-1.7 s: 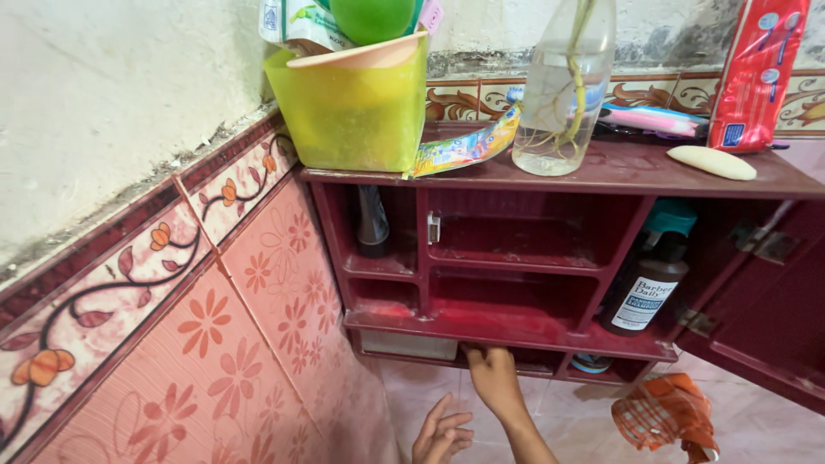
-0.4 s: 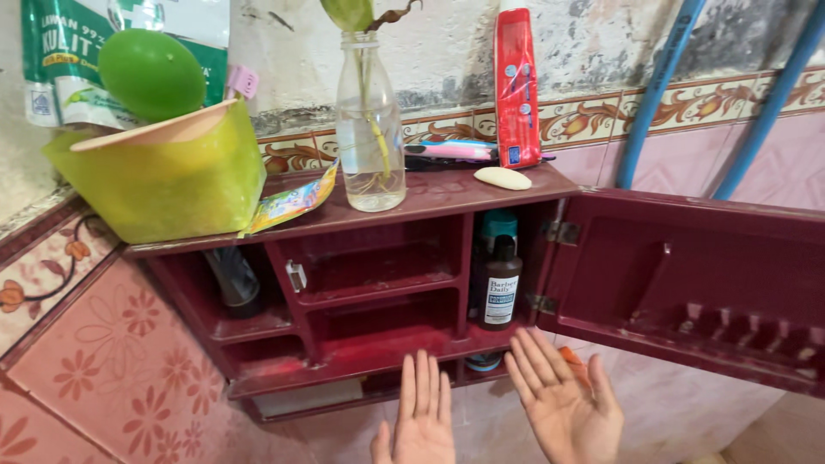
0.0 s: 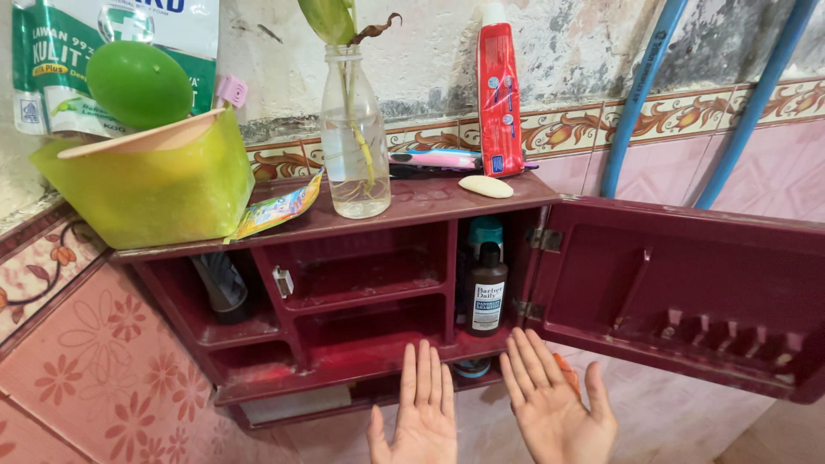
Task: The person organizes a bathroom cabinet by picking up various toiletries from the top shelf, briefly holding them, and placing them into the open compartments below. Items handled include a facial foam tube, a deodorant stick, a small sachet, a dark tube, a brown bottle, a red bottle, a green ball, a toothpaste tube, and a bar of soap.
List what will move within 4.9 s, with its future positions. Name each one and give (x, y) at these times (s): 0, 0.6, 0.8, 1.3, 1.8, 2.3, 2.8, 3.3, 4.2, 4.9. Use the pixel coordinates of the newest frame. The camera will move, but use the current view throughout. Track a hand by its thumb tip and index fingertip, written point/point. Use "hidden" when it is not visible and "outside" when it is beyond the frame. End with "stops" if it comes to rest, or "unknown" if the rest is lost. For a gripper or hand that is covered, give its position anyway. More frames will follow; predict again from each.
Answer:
brown bottle with white label: (486, 294) (486, 294) (486, 294) (486, 309) (466, 356) (438, 392) (415, 394) (416, 395) hidden hidden
left hand: (372, 406)/(414, 347) (368, 420)/(406, 353) (366, 426)/(404, 356) (364, 431)/(400, 360) (423, 403)/(423, 369) (385, 418)/(382, 395) (363, 434)/(357, 404) (358, 434)/(353, 410) (321, 450)/(318, 421) (322, 461)/(317, 424)
right hand: (594, 361)/(527, 333) (471, 324)/(514, 289) (465, 322)/(516, 282) (464, 325)/(494, 306) (446, 378)/(460, 358) (465, 385)/(487, 335) (461, 399)/(457, 374) (459, 409)/(466, 397) (376, 373)/(372, 361) (350, 388)/(351, 380)

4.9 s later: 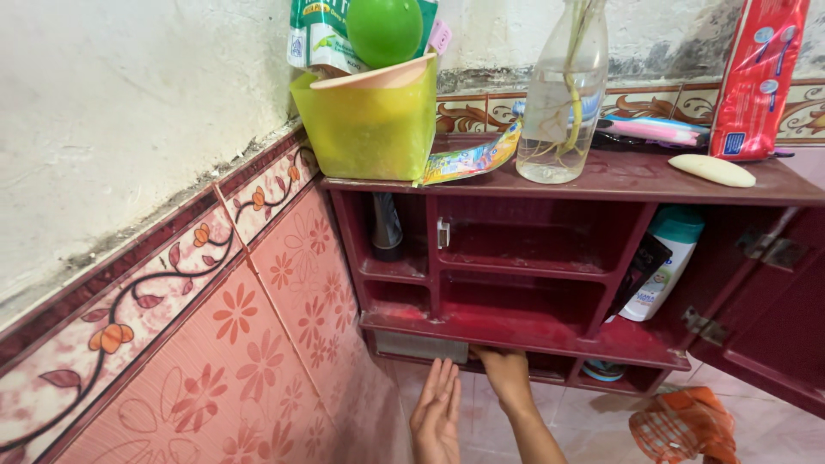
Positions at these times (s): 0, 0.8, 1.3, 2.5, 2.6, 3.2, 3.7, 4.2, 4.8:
green ball: (384, 28) (384, 28) (384, 28) (384, 28) (384, 28) (388, 30) (390, 8) (505, 258) (552, 372)
left hand: (442, 396)/(439, 363) (429, 387)/(436, 346) (399, 359)/(432, 301) (366, 352)/(402, 269) (353, 351)/(387, 273) (319, 363)/(350, 285) (321, 366)/(351, 289) (372, 367)/(412, 280) (478, 390)/(518, 342)
right hand: (474, 342)/(475, 335) (486, 364)/(486, 346) (658, 320)/(569, 290) (497, 173)/(484, 126) (415, 98)/(440, 30) (347, 51)/outside (348, 29)/outside (520, 294)/(528, 214) (591, 389)/(572, 351)

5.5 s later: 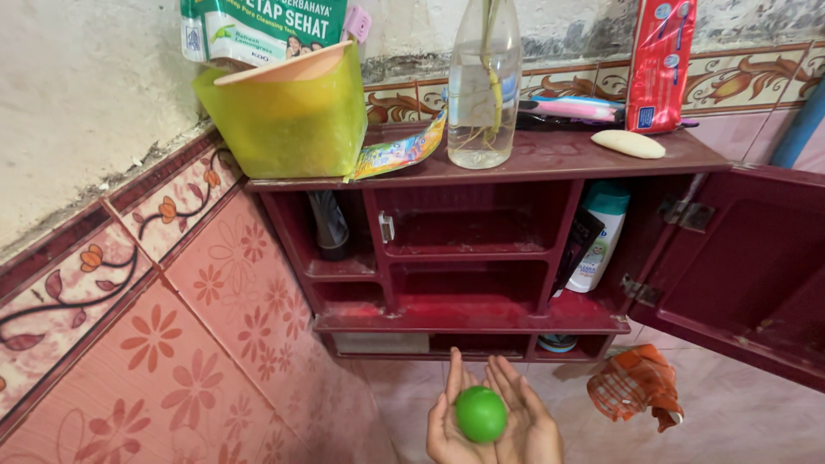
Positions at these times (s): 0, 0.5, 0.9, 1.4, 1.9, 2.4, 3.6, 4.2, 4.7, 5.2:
green ball: (481, 414) (476, 422) (466, 365) (466, 356) (466, 347) (467, 338) hidden hidden hidden hidden
translucent sliding cabinet panel: (382, 343) (382, 343) (382, 343) (382, 343) (380, 348) (417, 350) (479, 350) (492, 381) stops
left hand: (437, 397)/(458, 356) (421, 394)/(431, 357) (388, 392)/(398, 352) (361, 370)/(355, 342) (377, 361)/(358, 341) (404, 365)/(388, 344) (463, 364)/(450, 342) (434, 358)/(454, 330) (426, 320)/(476, 236) (457, 281)/(520, 192)
right hand: (525, 380)/(497, 359) (483, 443)/(471, 383) (462, 377)/(473, 347) (444, 336)/(455, 321) (442, 336)/(455, 321) (457, 382)/(453, 347) (494, 377)/(507, 333) (523, 368)/(514, 337) (806, 329)/(698, 249) outside/(742, 134)

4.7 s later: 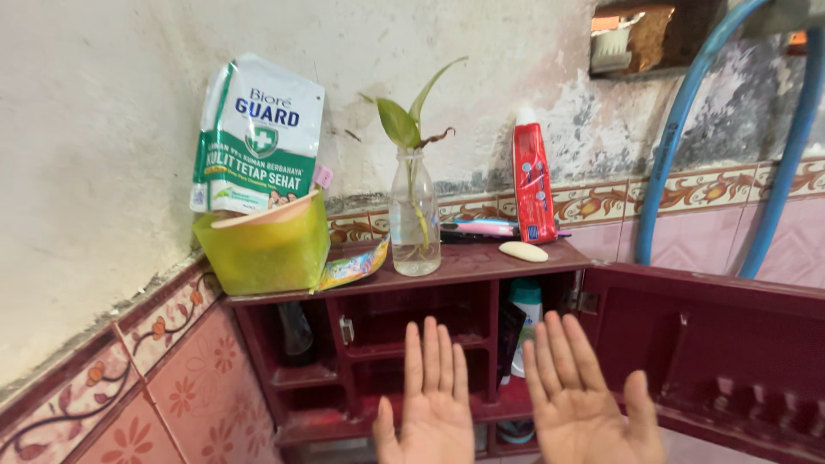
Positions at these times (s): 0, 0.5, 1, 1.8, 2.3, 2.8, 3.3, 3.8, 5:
red toothpaste tube: (534, 177) (534, 177) (534, 177) (538, 156) (557, 144) (578, 226) (477, 385) (449, 372) (420, 338)
left hand: (376, 397)/(415, 324) (396, 359)/(440, 287) (395, 369)/(437, 298) (377, 383)/(415, 305) (378, 386)/(415, 307) (418, 379)/(441, 311) (418, 404)/(413, 377) (387, 391)/(396, 369) (369, 357)/(385, 357)
right hand: (642, 371)/(563, 319) (651, 286)/(569, 242) (505, 191)/(567, 148) (520, 187)/(557, 159) (532, 178)/(574, 147) (554, 259)/(556, 224) (487, 402)/(471, 387) (461, 387)/(440, 388) (424, 348)/(416, 362)

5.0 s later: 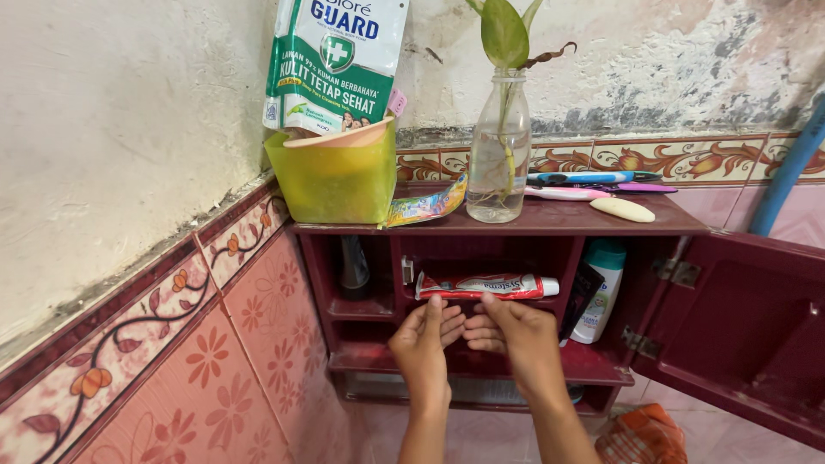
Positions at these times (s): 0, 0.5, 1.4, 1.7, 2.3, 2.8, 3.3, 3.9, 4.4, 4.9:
red toothpaste tube: (486, 286) (486, 288) (484, 269) stops
left hand: (432, 298)/(446, 300) (474, 344)/(453, 298) (485, 312)/(458, 273) (486, 306)/(459, 270) (491, 298)/(465, 269) (483, 304)/(464, 267) (460, 323)/(462, 283) (457, 332)/(480, 300) (446, 332)/(475, 302) (437, 323)/(469, 293)
right hand: (490, 296)/(479, 309) (493, 345)/(510, 293) (489, 319)/(503, 274) (487, 314)/(502, 271) (485, 313)/(500, 266) (487, 317)/(508, 265) (549, 321)/(576, 276) (592, 327)/(602, 312) (582, 323)/(589, 310) (604, 245)/(614, 225)

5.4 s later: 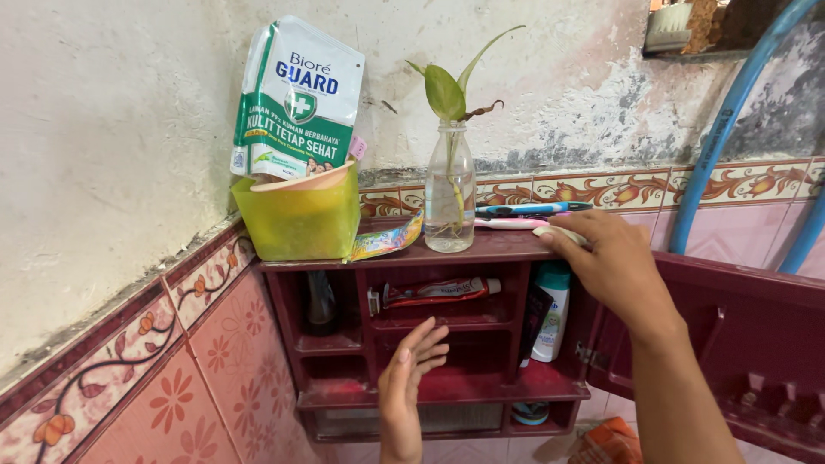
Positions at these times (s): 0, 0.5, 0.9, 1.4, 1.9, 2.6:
white bar of soap: (562, 236) (559, 240) (524, 330) (469, 417) (474, 428) (530, 428)
left hand: (400, 350)/(431, 320) (403, 350)/(431, 321) (435, 377)/(453, 345) (432, 419)/(448, 386) (439, 424)/(458, 392) (435, 426)/(465, 394)
right hand: (548, 238)/(556, 221) (558, 250)/(554, 225) (539, 337)/(533, 311) (493, 428)/(476, 405) (493, 445)/(481, 422) (546, 446)/(538, 426)

